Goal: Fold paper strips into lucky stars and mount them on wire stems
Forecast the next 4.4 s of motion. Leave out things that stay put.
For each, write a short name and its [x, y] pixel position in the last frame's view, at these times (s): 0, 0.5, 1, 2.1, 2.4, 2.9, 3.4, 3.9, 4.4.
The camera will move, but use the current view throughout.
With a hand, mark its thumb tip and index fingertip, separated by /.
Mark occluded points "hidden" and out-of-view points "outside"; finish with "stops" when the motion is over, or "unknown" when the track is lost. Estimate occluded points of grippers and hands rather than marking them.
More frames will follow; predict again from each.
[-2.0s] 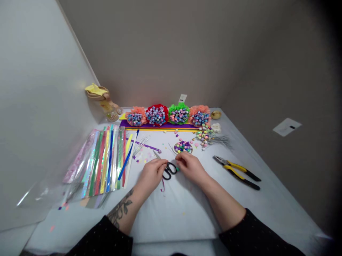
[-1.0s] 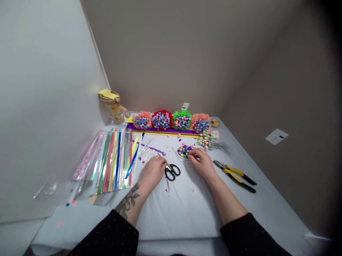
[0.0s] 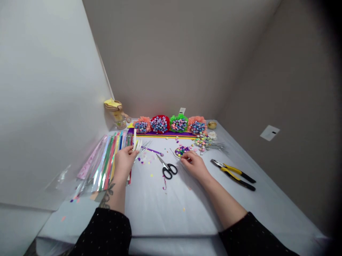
shiny blue paper strip with white back: [131, 154] [144, 149] [167, 155] [169, 161] [171, 159] [175, 164] [175, 167] [169, 171] [167, 166]
white paper strip: [134, 145] [138, 151] [139, 155] stops
left hand: [136, 150]/[134, 148] [143, 151]/[145, 152] [161, 161]/[162, 158] [165, 160]/[167, 158] [166, 162]/[168, 160] [174, 166]/[173, 163] [172, 160]/[171, 163] [166, 159]/[163, 164] [160, 157]/[162, 159]
right hand: [183, 159]/[182, 161] [181, 160]/[179, 157] [178, 159]/[173, 158] [175, 162]/[174, 164] [176, 162]/[176, 163] [175, 161]/[177, 162] [175, 161]/[175, 163] [171, 172]/[163, 176] [167, 175]/[168, 178]

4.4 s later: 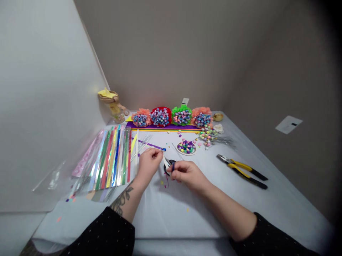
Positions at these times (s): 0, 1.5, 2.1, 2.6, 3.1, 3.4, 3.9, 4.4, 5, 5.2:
shiny blue paper strip with white back: [169, 164] [180, 162] [173, 155] [176, 159] [181, 157] [181, 157] [181, 157] [179, 159] [179, 156] [181, 155]
left hand: [160, 153]/[162, 156] [174, 167]/[176, 172] [171, 162]/[172, 167] [169, 160]/[172, 163] [172, 162]/[176, 165] [171, 162]/[174, 166] [172, 165]/[174, 168] stops
right hand: [169, 175]/[170, 177] [186, 154]/[183, 150] [175, 163]/[176, 164] [173, 165]/[177, 166] [176, 159]/[178, 163] [176, 160]/[178, 163] [176, 159]/[179, 165] [177, 163]/[175, 161] [175, 165]/[175, 165] [175, 165]/[176, 166]

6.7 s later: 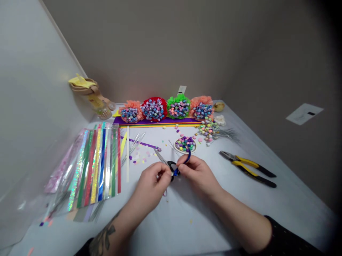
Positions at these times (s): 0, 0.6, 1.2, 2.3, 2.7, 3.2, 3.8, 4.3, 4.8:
shiny blue paper strip with white back: [187, 160] [180, 158] [178, 159] [184, 161] [183, 161] [183, 160] [177, 155] [174, 155] [166, 160]
right hand: [178, 166]/[178, 167] [175, 170]/[177, 171] [176, 169]/[178, 170] [175, 172]/[175, 171] [174, 171]/[175, 173] [177, 166]/[177, 170] [174, 173]/[178, 176] [171, 175]/[176, 176] [172, 177]/[176, 178]

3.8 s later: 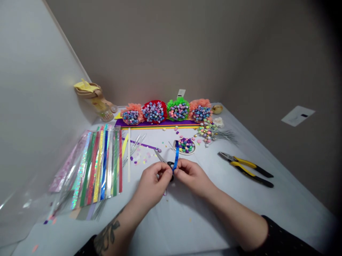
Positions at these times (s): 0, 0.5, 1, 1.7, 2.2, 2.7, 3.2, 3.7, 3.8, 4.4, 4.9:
shiny blue paper strip with white back: [177, 155] [173, 155] [166, 160] [169, 154] [168, 154] [168, 156] [168, 153] [171, 154] [174, 153] [173, 155] [176, 154]

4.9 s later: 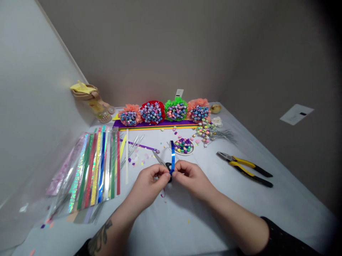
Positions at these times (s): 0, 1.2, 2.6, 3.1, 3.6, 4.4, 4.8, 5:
shiny blue paper strip with white back: [173, 155] [171, 148] [151, 153] [151, 154] [151, 154] [155, 189] [175, 191] [175, 193]
left hand: [168, 175]/[170, 178] [166, 170]/[167, 174] [164, 171]/[166, 170] [165, 170]/[166, 173] [164, 170]/[166, 174] [166, 170]/[168, 174] [168, 172]/[169, 175] [168, 173]/[168, 178]

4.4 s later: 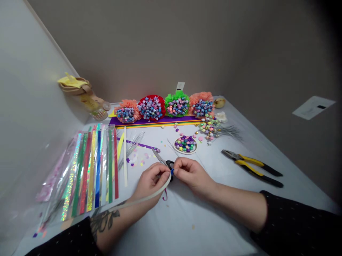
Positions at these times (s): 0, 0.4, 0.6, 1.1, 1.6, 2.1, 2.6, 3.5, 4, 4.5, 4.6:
shiny blue paper strip with white back: [156, 193] [178, 195] [178, 198] [200, 196] [202, 198] [202, 200] [200, 200] [200, 200] [172, 166] [167, 173] [166, 175]
left hand: [168, 172]/[170, 176] [170, 174]/[171, 177] [169, 176]/[170, 181] [168, 175]/[172, 172] [169, 177]/[175, 175] [167, 174]/[171, 175] [168, 176]/[170, 179] [170, 176]/[170, 179] [169, 178]/[171, 183] stops
right hand: [174, 172]/[177, 174] [175, 173]/[177, 175] [174, 174]/[177, 177] [172, 173]/[176, 177] [172, 177]/[176, 179] [175, 174]/[177, 179] [178, 175]/[177, 180] stops

